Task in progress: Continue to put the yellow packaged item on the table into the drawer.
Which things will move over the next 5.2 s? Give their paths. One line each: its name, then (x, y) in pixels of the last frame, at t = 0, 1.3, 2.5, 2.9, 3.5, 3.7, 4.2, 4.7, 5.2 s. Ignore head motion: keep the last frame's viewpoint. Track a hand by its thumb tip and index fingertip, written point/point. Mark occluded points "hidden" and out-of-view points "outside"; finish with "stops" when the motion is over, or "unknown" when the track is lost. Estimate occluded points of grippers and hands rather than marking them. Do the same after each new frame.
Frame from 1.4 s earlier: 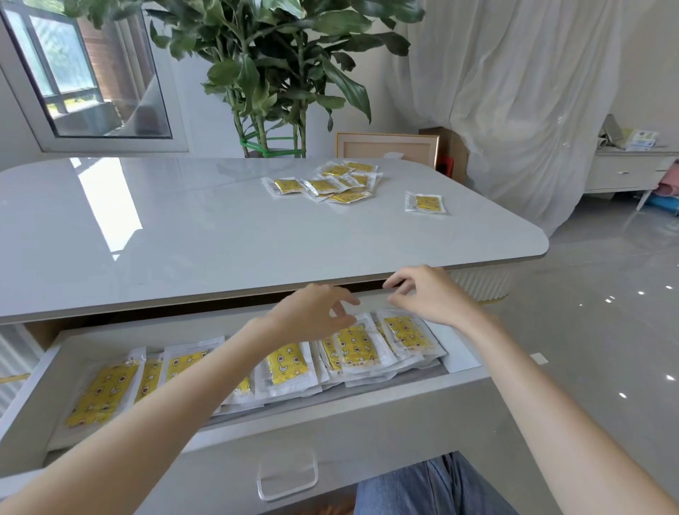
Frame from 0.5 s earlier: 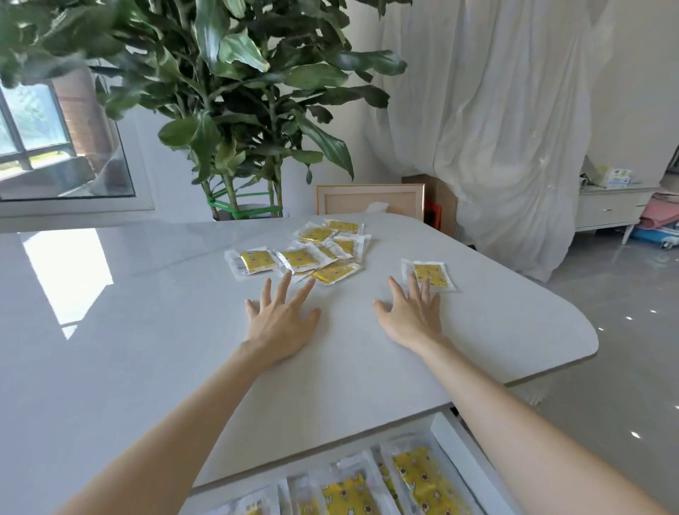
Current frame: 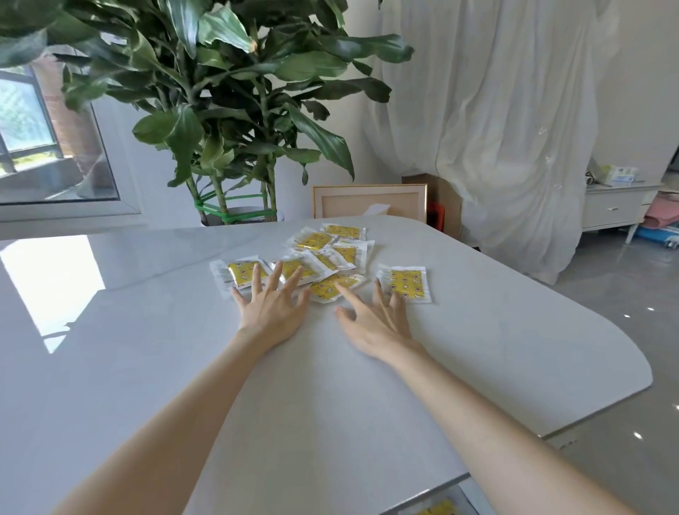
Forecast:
yellow packet stack: (297, 270) (213, 372) (157, 428) (184, 407) (185, 390) (167, 403) outside hidden outside
bunch of yellow packets: (334, 287) (294, 387) (280, 397) (345, 361) (330, 375) (330, 380) (275, 485) outside outside
single yellow packet: (406, 284) (381, 371) hidden hidden hidden hidden hidden hidden hidden
left hand: (308, 286)/(303, 265) (169, 422)/(197, 410) (177, 428)/(136, 391) (192, 400)/(157, 387) (191, 378)/(157, 372) (173, 381)/(145, 384) outside unknown
right hand: (340, 304)/(338, 281) (294, 436)/(297, 414) (266, 412)/(303, 369) (362, 354)/(378, 342) (299, 391)/(346, 354) (306, 389)/(347, 357) (227, 503)/(287, 423) outside outside

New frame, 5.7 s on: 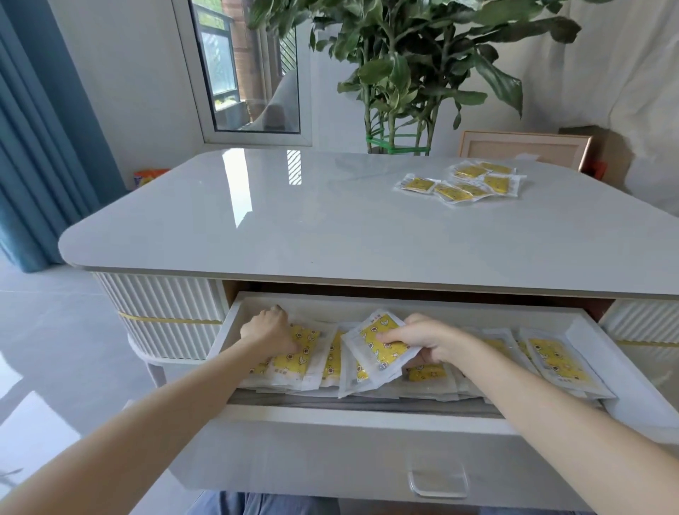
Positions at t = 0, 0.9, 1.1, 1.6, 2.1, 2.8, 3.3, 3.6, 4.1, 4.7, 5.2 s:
bunch of yellow packets: (380, 346) (401, 344) (409, 347) (458, 354) (454, 359) (463, 358) stops
yellow packet: (419, 185) (419, 185) (419, 185) (419, 185) (419, 185) (419, 185) (419, 185) (419, 185) (421, 181) (413, 189) (389, 210)
bunch of yellow packets: (456, 192) (456, 192) (456, 192) (456, 192) (456, 192) (456, 192) (456, 192) (456, 192) (456, 192) (445, 204) (422, 225)
yellow packet stack: (499, 185) (499, 185) (499, 185) (499, 185) (499, 185) (499, 185) (499, 185) (499, 185) (498, 179) (482, 186) (454, 202)
left hand: (298, 348)/(278, 324) (330, 392)/(352, 325) (354, 398)/(373, 328) (389, 399)/(403, 335) (397, 398)/(410, 327) (428, 341)/(431, 307) (422, 220)/(425, 201) (431, 210)/(425, 187) (444, 186)/(440, 173) (438, 197)/(432, 187) (407, 215)/(407, 206)
right hand: (376, 341)/(381, 343) (394, 340)/(407, 336) (405, 339)/(420, 340) (471, 350)/(476, 347) (462, 399)/(440, 338) (470, 324)/(460, 310) (495, 233)/(489, 220) (491, 209)/(490, 196) (476, 181)/(481, 176) (460, 194)/(462, 188) (439, 217)/(435, 208)

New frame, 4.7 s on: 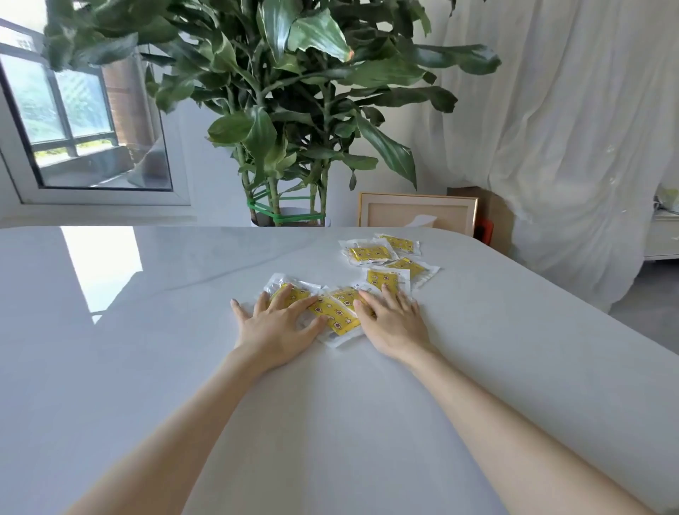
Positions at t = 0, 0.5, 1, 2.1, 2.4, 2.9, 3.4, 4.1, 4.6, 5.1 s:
yellow packet: (293, 295) (241, 359) (189, 445) (83, 512) outside outside outside hidden hidden hidden
bunch of yellow packets: (338, 313) (298, 381) (272, 458) (257, 450) (247, 455) (229, 463) outside outside outside outside
yellow packet stack: (384, 281) (346, 328) (322, 376) (328, 387) stops
left hand: (324, 314)/(318, 292) (265, 378)/(272, 349) (218, 440)/(228, 412) (141, 477)/(133, 438) (94, 463)/(86, 418) (146, 511)/(97, 405) outside/(28, 502) outside outside outside
right hand: (356, 303)/(359, 288) (322, 371)/(318, 343) (260, 466)/(299, 386) (220, 451)/(297, 391) (193, 479)/(282, 408) (173, 512)/(262, 432) outside/(242, 461) outside outside outside

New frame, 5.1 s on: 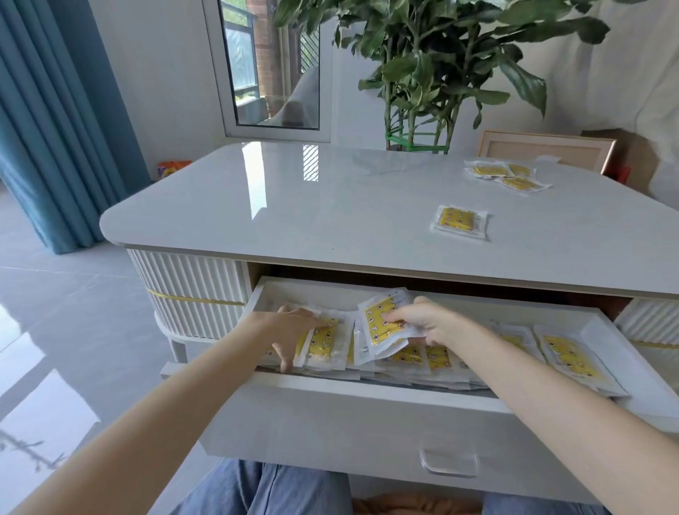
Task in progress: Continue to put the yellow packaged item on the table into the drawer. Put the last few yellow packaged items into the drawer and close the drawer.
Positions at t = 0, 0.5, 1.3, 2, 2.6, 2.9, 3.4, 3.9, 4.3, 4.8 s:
bunch of yellow packets: (384, 322) (381, 332) (436, 344) stops
yellow packet stack: (458, 220) (458, 220) (458, 220) (458, 220) (458, 220) (458, 220) (456, 212) (451, 187) (448, 186) (428, 193)
bunch of yellow packets: (489, 170) (489, 170) (489, 170) (489, 170) (489, 170) (489, 170) (489, 170) (489, 170) (490, 167) (476, 177)
left hand: (285, 372)/(323, 318) (308, 371)/(331, 302) (365, 382)/(402, 319) (357, 379)/(398, 332) (421, 302)/(429, 283) (444, 239)/(450, 225) (480, 218)/(475, 208) (467, 189)/(462, 182) (464, 187)/(459, 179) (452, 194)/(439, 189)
right hand: (383, 321)/(397, 312) (383, 324)/(400, 324) (475, 332)/(475, 300) (435, 378)/(419, 325) (469, 294)/(458, 279) (505, 236)/(500, 225) (517, 203)/(514, 191) (489, 184)/(494, 170) (480, 179)/(481, 174) (473, 193)/(471, 187)

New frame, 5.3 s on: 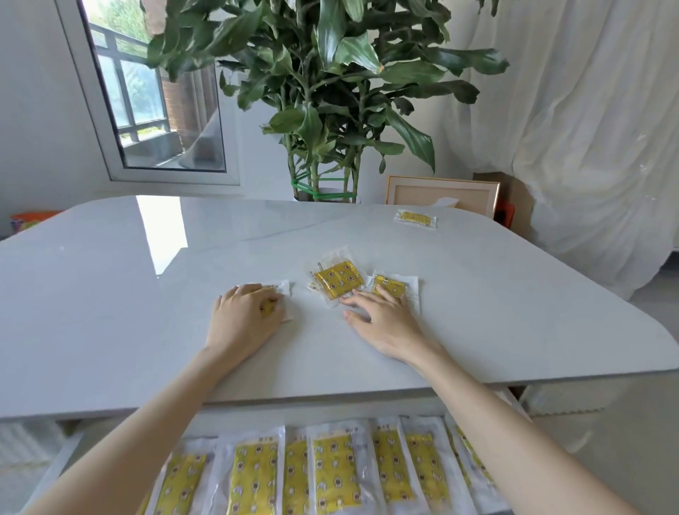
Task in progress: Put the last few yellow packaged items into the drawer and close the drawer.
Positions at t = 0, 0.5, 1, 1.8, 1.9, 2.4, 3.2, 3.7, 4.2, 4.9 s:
yellow packet stack: (269, 302) (247, 326) (244, 323) (249, 329) (252, 329) (261, 376) (362, 485) (396, 461) (408, 454) (422, 463)
bunch of yellow packets: (338, 279) (333, 309) (334, 305) (338, 301) (339, 307) (367, 390) (468, 451) (473, 442) (491, 439) (485, 458)
yellow packet: (393, 290) (397, 296) (402, 303) stops
left hand: (282, 302)/(284, 299) (253, 329)/(256, 312) (268, 341)/(250, 298) (259, 332)/(214, 288) (256, 332)/(210, 293) (258, 379)/(259, 372) (358, 479)/(352, 473) (392, 462)/(386, 451) (406, 450)/(378, 426) outside/(440, 439)
right hand: (346, 308)/(339, 298) (352, 293)/(348, 297) (305, 312)/(351, 289) (306, 313)/(343, 299) (313, 317)/(341, 304) (353, 407)/(353, 386) (452, 468)/(459, 462) (465, 451)/(489, 443) (509, 441)/(512, 414) (498, 505)/(461, 428)

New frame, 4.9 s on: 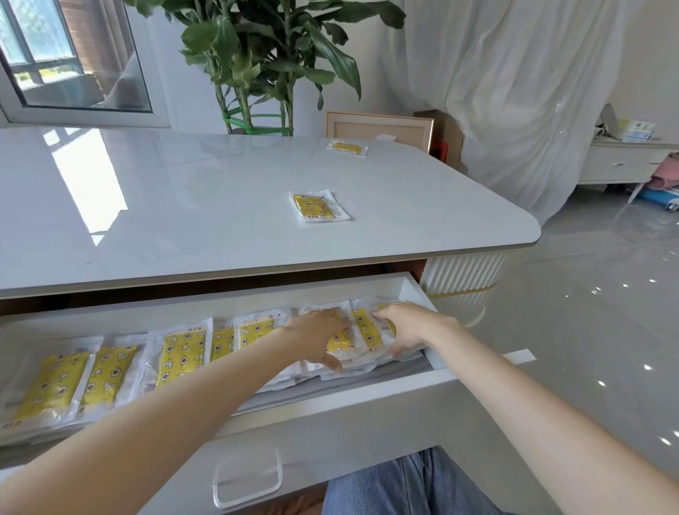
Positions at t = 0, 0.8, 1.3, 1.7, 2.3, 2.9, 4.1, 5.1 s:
yellow packet: (315, 206) (315, 206) (315, 202) (310, 171) (312, 161) (273, 177) (189, 232) (131, 276)
yellow packet: (347, 148) (347, 148) (347, 148) (347, 148) (344, 146) (314, 167) (279, 225) (231, 254)
left hand: (342, 367)/(351, 316) (326, 253)/(332, 233) (325, 213)/(325, 196) (317, 177)/(318, 167) (317, 165)/(318, 156) (279, 175)/(275, 179) (195, 229)/(184, 206) (119, 275)/(130, 250)
right hand: (392, 353)/(370, 307) (386, 247)/(378, 233) (368, 197)/(365, 186) (351, 169)/(357, 158) (347, 155)/(352, 154) (330, 179)/(327, 177) (252, 230)/(297, 210) (236, 269)/(235, 255)

